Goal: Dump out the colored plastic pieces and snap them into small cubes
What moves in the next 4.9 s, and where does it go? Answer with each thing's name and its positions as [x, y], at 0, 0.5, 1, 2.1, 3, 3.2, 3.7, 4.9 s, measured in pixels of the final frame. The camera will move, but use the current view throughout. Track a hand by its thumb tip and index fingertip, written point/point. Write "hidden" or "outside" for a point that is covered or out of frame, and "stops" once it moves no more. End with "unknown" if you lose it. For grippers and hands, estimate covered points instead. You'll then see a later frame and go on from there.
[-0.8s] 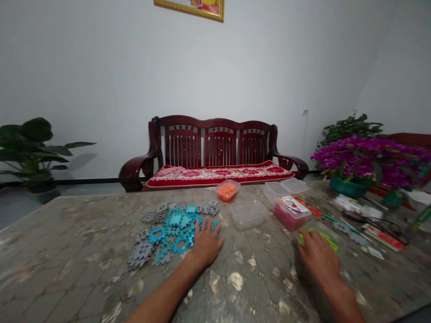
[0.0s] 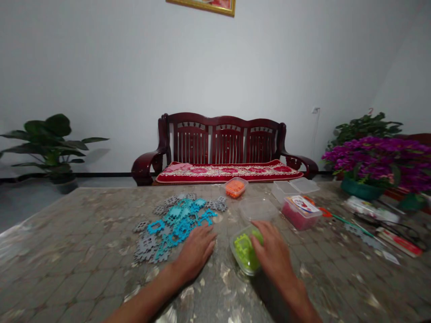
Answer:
clear plastic tub for green pieces: [247, 252] [225, 252] [221, 247] [216, 247] [208, 233] [210, 231] [207, 206] [216, 202]
clear lid of green-piece tub: [247, 247] [225, 245] [221, 241] [216, 237] hidden hidden hidden hidden
lime green plastic pieces: [247, 249] [225, 249] [221, 245] [214, 245] [206, 231] [207, 228] [201, 210] [202, 220]
left hand: [212, 243]/[218, 236] [213, 232]/[217, 224] [210, 233]/[213, 224] [207, 245]/[207, 225] [187, 222]/[187, 209] [187, 218]/[187, 208] [197, 230]/[189, 213] [192, 222]/[193, 209]
right hand: [254, 237]/[250, 225] [246, 243]/[242, 226] [242, 258]/[230, 252] [230, 245]/[226, 246] [236, 232]/[234, 226] [223, 229]/[219, 222] [216, 214]/[221, 197] [224, 209]/[227, 206]

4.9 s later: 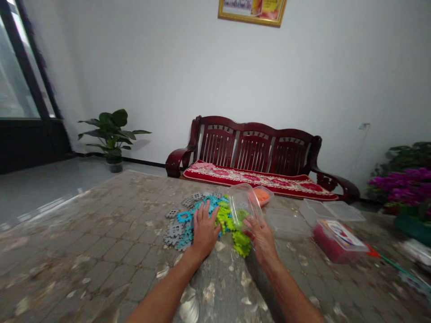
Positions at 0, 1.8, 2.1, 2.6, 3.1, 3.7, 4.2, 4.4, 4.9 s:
clear plastic tub for green pieces: [245, 206] [238, 243] [233, 242] [236, 251] [239, 252] [240, 255] [280, 275] [293, 272] [319, 274]
clear lid of green-piece tub: hidden [264, 246] [276, 238] [268, 240] [243, 242] [242, 249] [283, 269] [296, 266] [324, 269]
left hand: [216, 221]/[218, 208] [228, 224]/[228, 231] [226, 222]/[224, 226] [229, 225]/[230, 233] [233, 226]/[234, 232] [236, 235]/[237, 234] [258, 264]/[259, 258] [252, 267]/[254, 260] [241, 252]/[242, 252]
right hand: [251, 216]/[252, 213] [283, 251]/[276, 241] [296, 241]/[290, 233] [279, 229]/[272, 225] [254, 227]/[245, 224] [253, 285]/[240, 229] [306, 305]/[277, 247] [321, 310]/[293, 252] [293, 286]/[277, 274]

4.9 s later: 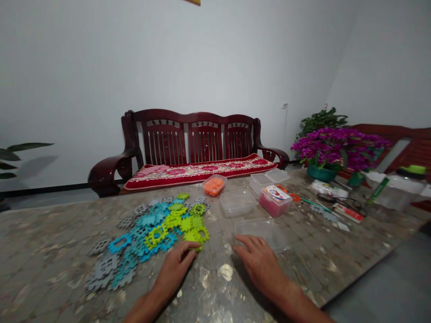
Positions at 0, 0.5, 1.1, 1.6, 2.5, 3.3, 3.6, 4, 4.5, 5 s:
empty clear lidded container: [238, 204] [238, 204] [235, 203] [242, 215] [303, 214] stops
clear plastic tub for green pieces: [261, 237] [299, 224] stops
clear lid of green-piece tub: [261, 232] [300, 220] [302, 219] [302, 219] hidden hidden hidden hidden hidden hidden
clear plastic tub for orange pieces: [214, 187] [214, 187] [214, 187] [214, 187] [214, 187] [213, 186] [215, 192] [218, 216] stops
clear lid of orange-piece tub: [215, 183] [215, 183] [215, 183] [215, 183] [215, 183] [214, 182] [215, 188] [218, 211] stops
orange plastic pieces: [214, 187] [214, 187] [214, 187] [214, 187] [214, 187] [212, 186] [215, 192] [218, 215] [216, 211] [215, 213]
left hand: [196, 251]/[200, 249] [192, 249]/[197, 249] [192, 249]/[199, 250] [194, 249]/[199, 250] [194, 250]/[200, 250] [195, 258]/[203, 260] [196, 259]/[203, 258] [190, 254]/[199, 248] [192, 252]/[198, 247] [193, 254]/[201, 230]
right hand: [246, 256]/[233, 253] [292, 240]/[280, 236] [234, 216]/[229, 211] [245, 214]/[240, 214] [308, 224]/[297, 214] [210, 193]/[213, 191] [221, 199]/[218, 199] [238, 226]/[230, 223] [209, 223]/[210, 224] [214, 222]/[216, 227]

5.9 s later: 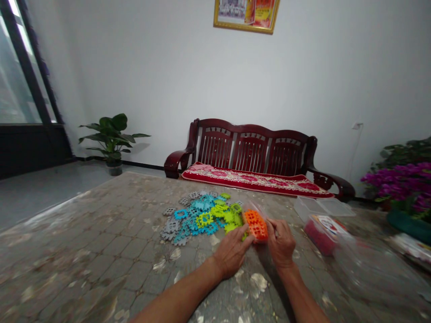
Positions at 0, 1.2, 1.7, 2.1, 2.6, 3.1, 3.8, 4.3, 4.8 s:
clear plastic tub for orange pieces: [255, 226] [253, 229] [250, 208] [237, 200] [246, 197] [240, 213] [247, 232] [249, 236] [251, 239]
clear lid of orange-piece tub: [261, 216] hidden hidden hidden hidden hidden hidden [260, 227] [256, 228]
orange plastic pieces: [255, 225] [253, 227] [249, 208] [230, 209] [234, 213] stops
left hand: [241, 253]/[254, 238] [233, 225]/[234, 216] [214, 232]/[217, 218] [225, 240]/[227, 219] [224, 236]/[227, 220] [231, 227]/[228, 212] [232, 225]/[233, 224] unknown
right hand: [269, 222]/[266, 222] [259, 234]/[256, 226] [257, 218]/[258, 203] [249, 204]/[246, 190] [260, 207]/[260, 191] [239, 226]/[243, 216] [287, 241]/[283, 244] [255, 248]/[248, 246] [245, 248]/[239, 246]

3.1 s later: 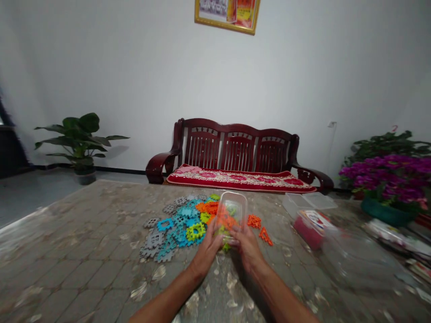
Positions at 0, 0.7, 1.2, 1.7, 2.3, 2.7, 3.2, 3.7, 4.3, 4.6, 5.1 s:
clear plastic tub for orange pieces: [230, 217] [238, 238] [240, 241] [243, 245] [242, 247] [241, 247] [237, 248] [252, 244] [358, 236] [359, 241] [365, 242]
clear lid of orange-piece tub: hidden hidden [251, 232] [247, 232] [246, 235] [242, 239] [238, 240] [253, 234] [359, 229] [360, 234] [367, 237]
left hand: [222, 233]/[218, 216] [222, 231]/[224, 229] unknown
right hand: [229, 232]/[233, 220] [278, 240]/[275, 243] [247, 254]/[240, 253] [237, 255]/[231, 253] [247, 265]/[231, 249] [236, 272]/[227, 246] [247, 261]/[236, 243] [262, 254]/[251, 238] [368, 247]/[361, 228] [373, 254]/[357, 233] [309, 246]/[298, 226]

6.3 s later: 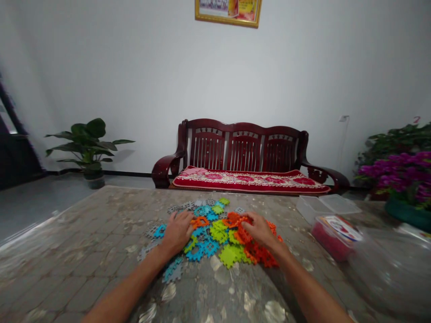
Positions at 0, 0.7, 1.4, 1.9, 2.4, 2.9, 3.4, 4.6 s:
lime green plastic pieces: [226, 242] [226, 246] [226, 246] [226, 246] [226, 246] [226, 246] [226, 246] [207, 240]
orange plastic pieces: [253, 240] [251, 246] [255, 249] stops
blue and grey plastic pieces: [187, 240] [179, 234] [184, 238] [178, 235] [177, 236] [184, 243] [180, 247] [166, 251]
labelled box with red contents: [336, 237] [336, 237] [336, 237] [338, 232] [338, 235] [333, 238] [327, 240] [277, 227]
left hand: [191, 226]/[198, 223] [229, 208]/[227, 200] [218, 217]/[218, 212] [248, 222]/[243, 216] [232, 208]/[228, 213] [211, 212]/[209, 206] [202, 216]/[203, 211] [248, 260]/[250, 238]
right hand: [244, 223]/[239, 218] [264, 231]/[257, 225] [296, 224]/[299, 209] [303, 216]/[320, 209] [312, 223]/[317, 212] [315, 220]/[330, 217] [312, 225]/[321, 218] [292, 220]/[293, 209]

